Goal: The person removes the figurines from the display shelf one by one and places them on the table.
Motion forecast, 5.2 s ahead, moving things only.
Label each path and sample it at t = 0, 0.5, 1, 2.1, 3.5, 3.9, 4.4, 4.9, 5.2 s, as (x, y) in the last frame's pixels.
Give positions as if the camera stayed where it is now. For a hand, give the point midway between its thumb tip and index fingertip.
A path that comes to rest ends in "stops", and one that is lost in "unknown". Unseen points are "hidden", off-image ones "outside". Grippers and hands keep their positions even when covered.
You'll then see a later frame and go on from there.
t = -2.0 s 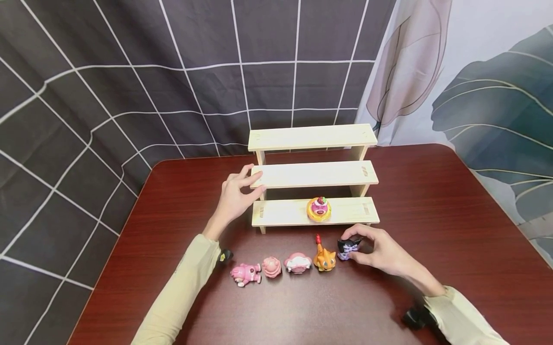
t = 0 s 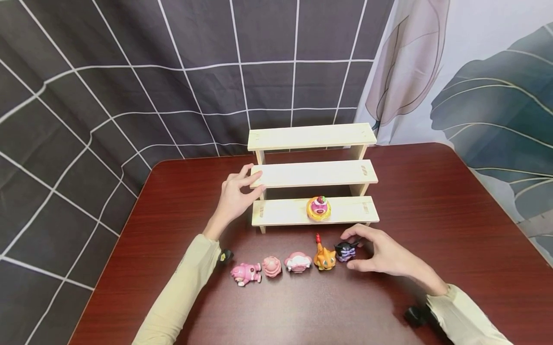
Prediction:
pink bear figurine on yellow tart: (319, 208) (319, 208) (319, 208) (318, 208) (322, 209) (327, 209) (337, 211) (346, 215) (351, 217)
right hand: (349, 254) (351, 231) (342, 210) (324, 204) (325, 205) (332, 206) (341, 209) (350, 213) (355, 214)

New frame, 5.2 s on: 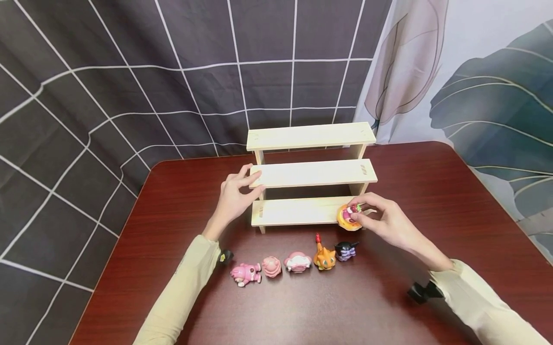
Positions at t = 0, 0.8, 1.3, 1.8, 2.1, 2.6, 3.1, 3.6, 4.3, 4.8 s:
pink bear figurine on yellow tart: (351, 217) (363, 223) (371, 229) (372, 234) (372, 238) (372, 242) (370, 244) stops
right hand: (355, 213) (368, 222) (376, 226) (378, 233) (378, 236) (377, 240) (376, 242) stops

